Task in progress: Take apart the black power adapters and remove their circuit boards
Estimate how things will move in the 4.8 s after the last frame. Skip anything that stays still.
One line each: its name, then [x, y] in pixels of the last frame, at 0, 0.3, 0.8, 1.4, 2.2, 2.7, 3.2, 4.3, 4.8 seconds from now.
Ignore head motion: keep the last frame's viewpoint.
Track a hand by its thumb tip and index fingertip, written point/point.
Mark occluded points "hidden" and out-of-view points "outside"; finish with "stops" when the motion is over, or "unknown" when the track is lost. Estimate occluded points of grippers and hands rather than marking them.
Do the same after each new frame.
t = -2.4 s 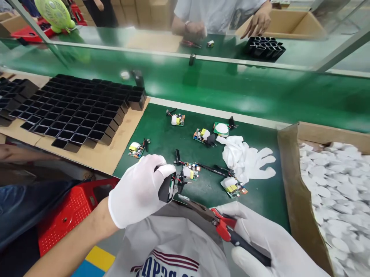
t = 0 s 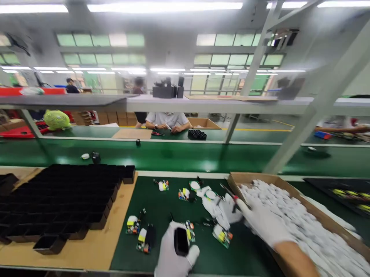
black adapter casing: [181, 242] [175, 250] [170, 249] [190, 237] [199, 233] [189, 257] [168, 245] [172, 203] [174, 208]
red and black pliers: [234, 198] [225, 197] [223, 197] stops
green circuit board with plug: [210, 195] [210, 195] [205, 195] [215, 243] [218, 233] [207, 254] [185, 235] [184, 202] hidden
green circuit board with plug: [222, 235] [222, 235] [222, 235] hidden hidden [217, 227] [180, 207] [178, 204] [178, 204]
left hand: [192, 248]/[187, 237] [186, 251]/[181, 241] [181, 251]/[175, 239] [208, 242]/[200, 230] [216, 233]/[204, 230] [203, 261]/[199, 248] [180, 240]/[175, 234] [183, 198]/[182, 206] [190, 208]/[181, 200]
right hand: [237, 198]/[237, 208] [220, 201]/[227, 202] [203, 200]/[204, 186] [210, 223]/[192, 223] [226, 231]/[219, 229] [218, 232]/[219, 224] [184, 216]/[184, 204] [188, 203]/[176, 196] unknown

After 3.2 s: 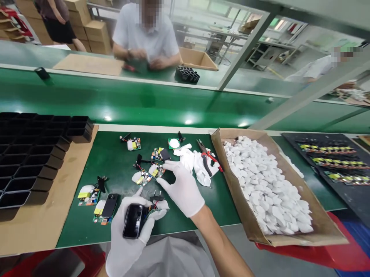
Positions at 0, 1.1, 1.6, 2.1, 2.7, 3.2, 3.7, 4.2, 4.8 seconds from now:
black adapter casing: [134, 221] [136, 183] [144, 181] [154, 193] [153, 197] [150, 195] stops
green circuit board with plug: [157, 208] [156, 181] hidden hidden [156, 190] [154, 191] [152, 190] stops
left hand: [150, 212]/[145, 207] [155, 179]/[154, 184] [166, 182]/[155, 170] [171, 193]/[159, 175] [177, 197]/[159, 177] [175, 199]/[154, 175] [172, 194]/[155, 176] [172, 204]/[152, 177] unknown
right hand: [160, 177]/[162, 166] [162, 186]/[148, 167] unknown

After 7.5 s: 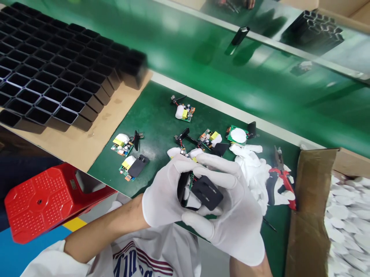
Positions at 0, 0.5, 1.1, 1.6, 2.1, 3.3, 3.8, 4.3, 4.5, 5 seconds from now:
black adapter casing: [184, 189] [189, 204] [194, 199] [191, 254] [182, 218] [210, 216] [210, 216] [210, 216] [239, 225] [245, 217]
green circuit board with plug: [193, 192] [197, 214] [205, 223] outside [191, 254] [216, 216] [215, 215] [215, 214] [211, 213] [201, 210]
left hand: [219, 211]/[205, 179] [218, 232]/[209, 188] [230, 228]/[224, 184] unknown
right hand: [179, 205]/[194, 171] [208, 204]/[209, 190] unknown

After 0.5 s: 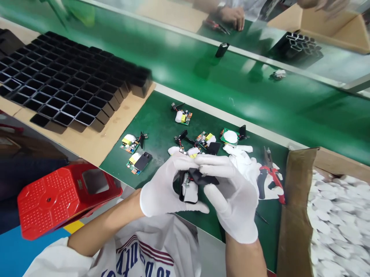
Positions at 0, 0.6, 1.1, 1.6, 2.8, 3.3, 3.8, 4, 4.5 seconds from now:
black adapter casing: [185, 187] [187, 174] [184, 204] [178, 190] [206, 206] [206, 207] [206, 207] [230, 212] [236, 205]
green circuit board with plug: [190, 189] [193, 185] [190, 229] [184, 207] [211, 206] [210, 206] [210, 205] [207, 204] [197, 200]
left hand: [210, 211]/[200, 171] [215, 198]/[205, 158] [222, 238]/[213, 191] [212, 227]/[196, 178] [207, 202]/[208, 195] [203, 200]/[205, 184] [201, 201]/[206, 184] [211, 228]/[209, 185] [206, 222]/[207, 191]
right hand: [199, 183]/[199, 170] [215, 185]/[217, 181] [227, 258]/[231, 261] [208, 226]/[216, 235] [213, 218]/[208, 203] [209, 213]/[216, 205] [209, 211]/[210, 199] [236, 217]/[235, 198] [250, 214]/[237, 189]

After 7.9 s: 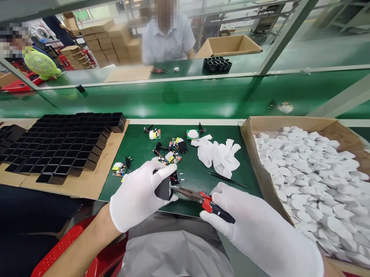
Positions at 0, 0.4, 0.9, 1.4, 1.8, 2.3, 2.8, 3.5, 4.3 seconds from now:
black adapter casing: [164, 188] [171, 190] [179, 212] [158, 219] [169, 198] [167, 198] [168, 195] [168, 193] [149, 189]
red and black pliers: [206, 202] [207, 200] [217, 221] [237, 187] [215, 180] [219, 184] [236, 158] [225, 151] [225, 151]
green circuit board with plug: [172, 188] [176, 188] [182, 209] [200, 173] [191, 166] [195, 171] [198, 172] stops
green circuit board with plug: [285, 108] [285, 108] [285, 108] [285, 108] [285, 108] [285, 108] [285, 108] [198, 105] hidden
left hand: [166, 190]/[174, 167] [165, 184]/[179, 169] [182, 215]/[174, 203] [162, 217]/[154, 210] [176, 206]/[170, 192] [172, 206]/[167, 192] [173, 204]/[168, 189] [173, 204]/[172, 181] [156, 206]/[159, 176]
right hand: [205, 202]/[216, 214] [204, 205]/[215, 199] [209, 224]/[232, 225] [229, 185]/[243, 191] [211, 179]/[222, 188] [208, 183]/[230, 204] [224, 155]/[237, 174] [204, 114]/[207, 107] unknown

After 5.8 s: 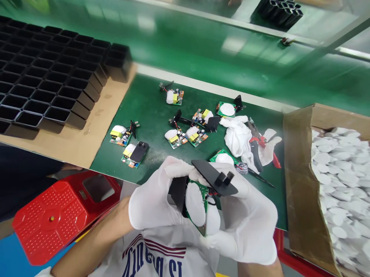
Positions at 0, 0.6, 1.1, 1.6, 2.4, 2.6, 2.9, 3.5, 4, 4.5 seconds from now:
black adapter casing: [178, 195] [176, 191] [177, 187] [177, 188] [179, 183] [180, 181] [179, 176] [182, 179] stops
green circuit board with plug: [197, 205] [194, 199] [193, 193] [191, 192] [187, 185] [189, 184] [188, 173] [187, 174] [189, 180] [187, 175]
left hand: [206, 219]/[201, 177] [204, 215]/[198, 170] [207, 215]/[199, 169] [208, 220]/[197, 171] [203, 209]/[190, 166] [203, 201]/[190, 164] [187, 173]/[184, 162] [181, 173]/[183, 171] [176, 181]/[179, 178] [180, 183]/[181, 172]
right hand: [192, 241]/[205, 175] [186, 224]/[201, 178] [188, 215]/[200, 173] [184, 214]/[195, 172] [202, 191]/[210, 174] [180, 200]/[204, 182] [186, 188]/[182, 173] [188, 188]/[183, 180] [189, 188]/[201, 179] [192, 183]/[194, 171]

